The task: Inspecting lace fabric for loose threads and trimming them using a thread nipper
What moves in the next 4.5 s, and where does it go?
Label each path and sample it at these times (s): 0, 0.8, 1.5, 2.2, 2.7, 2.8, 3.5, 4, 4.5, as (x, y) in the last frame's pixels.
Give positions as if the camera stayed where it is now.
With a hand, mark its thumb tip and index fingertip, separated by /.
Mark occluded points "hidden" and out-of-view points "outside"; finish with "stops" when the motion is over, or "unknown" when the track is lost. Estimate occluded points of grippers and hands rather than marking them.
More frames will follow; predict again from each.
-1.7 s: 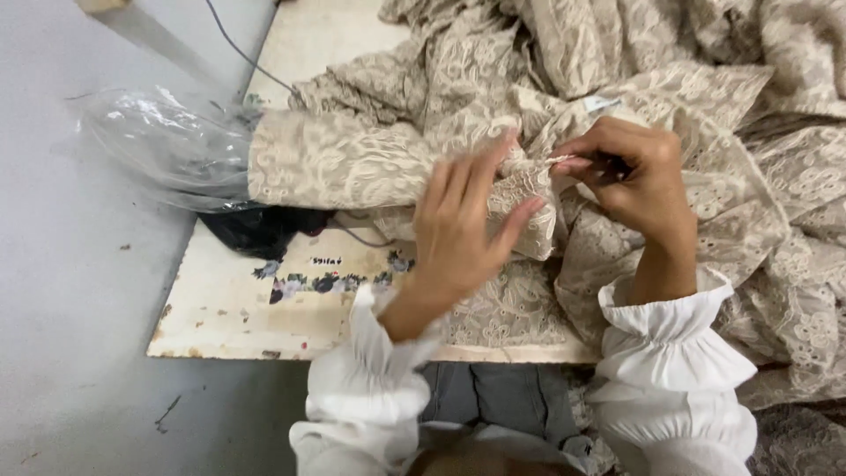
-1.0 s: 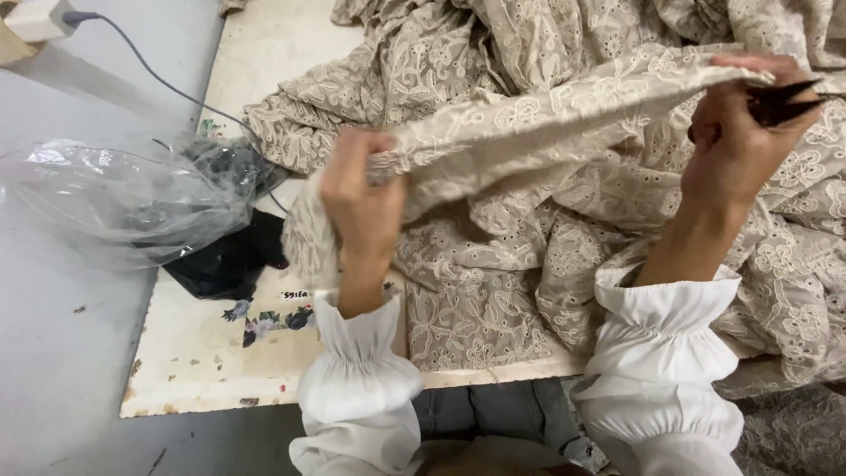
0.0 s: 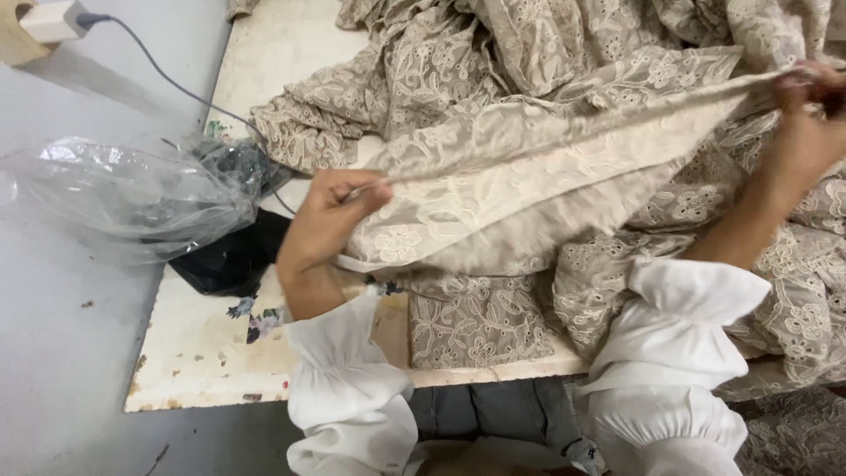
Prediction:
beige lace garment: (542, 185) (465, 218) (526, 182) (493, 225) (584, 191) (592, 191) (531, 184) (515, 211) (524, 205)
black thread nipper: (831, 95) (526, 181) (783, 121) (554, 190) (805, 189) (833, 149) (704, 134) (616, 189) (600, 171)
left hand: (392, 192)/(382, 214) (499, 201)/(492, 176) (349, 141)/(345, 119) (489, 185)/(479, 206) (468, 188)/(484, 178) (489, 187)/(503, 158) (421, 186)/(408, 172) (461, 176)/(479, 170) (514, 211)/(509, 166)
right hand: (797, 83)/(816, 73) (511, 201)/(484, 163) (724, 100)/(736, 79) (523, 198)/(515, 168) (842, 128)/(819, 111) (820, 117)/(798, 114) (646, 120)/(661, 95) (574, 218)/(544, 150) (531, 155)/(535, 141)

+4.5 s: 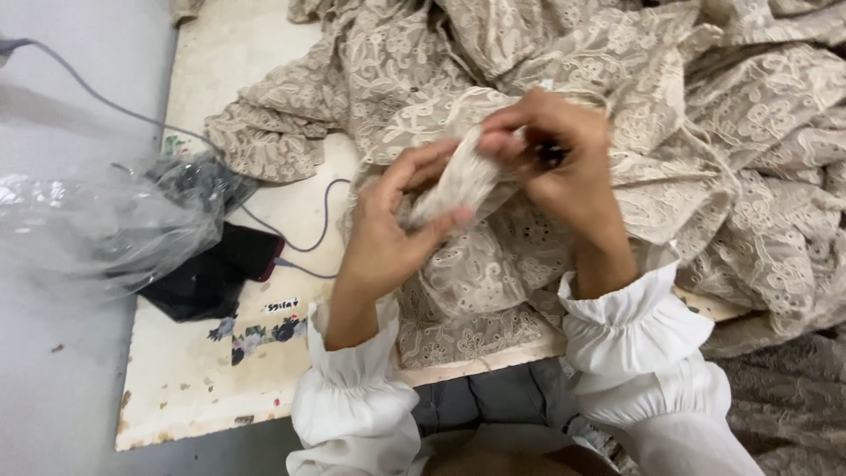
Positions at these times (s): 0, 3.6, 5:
beige lace garment: (476, 198) (537, 207) (466, 277)
black thread nipper: (549, 153) hidden (736, 283)
left hand: (464, 207)/(456, 159) (403, 231)/(411, 243) (244, 242)/(259, 271)
right hand: (477, 145)/(480, 129) (801, 71)/(825, 39) (648, 257)/(643, 239)

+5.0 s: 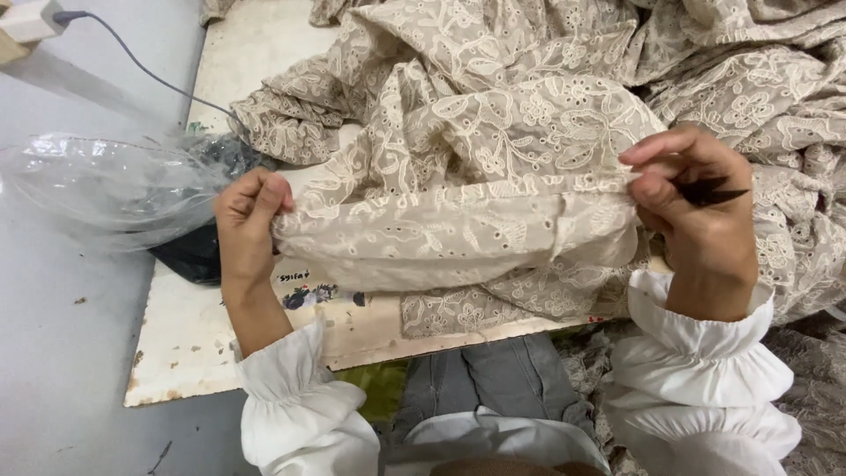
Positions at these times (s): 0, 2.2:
beige lace garment: (476, 205) (490, 144)
black thread nipper: (709, 193) (639, 88)
left hand: (279, 174)/(289, 205) (365, 96)/(387, 63)
right hand: (635, 179)/(631, 163) (587, 60)/(583, 64)

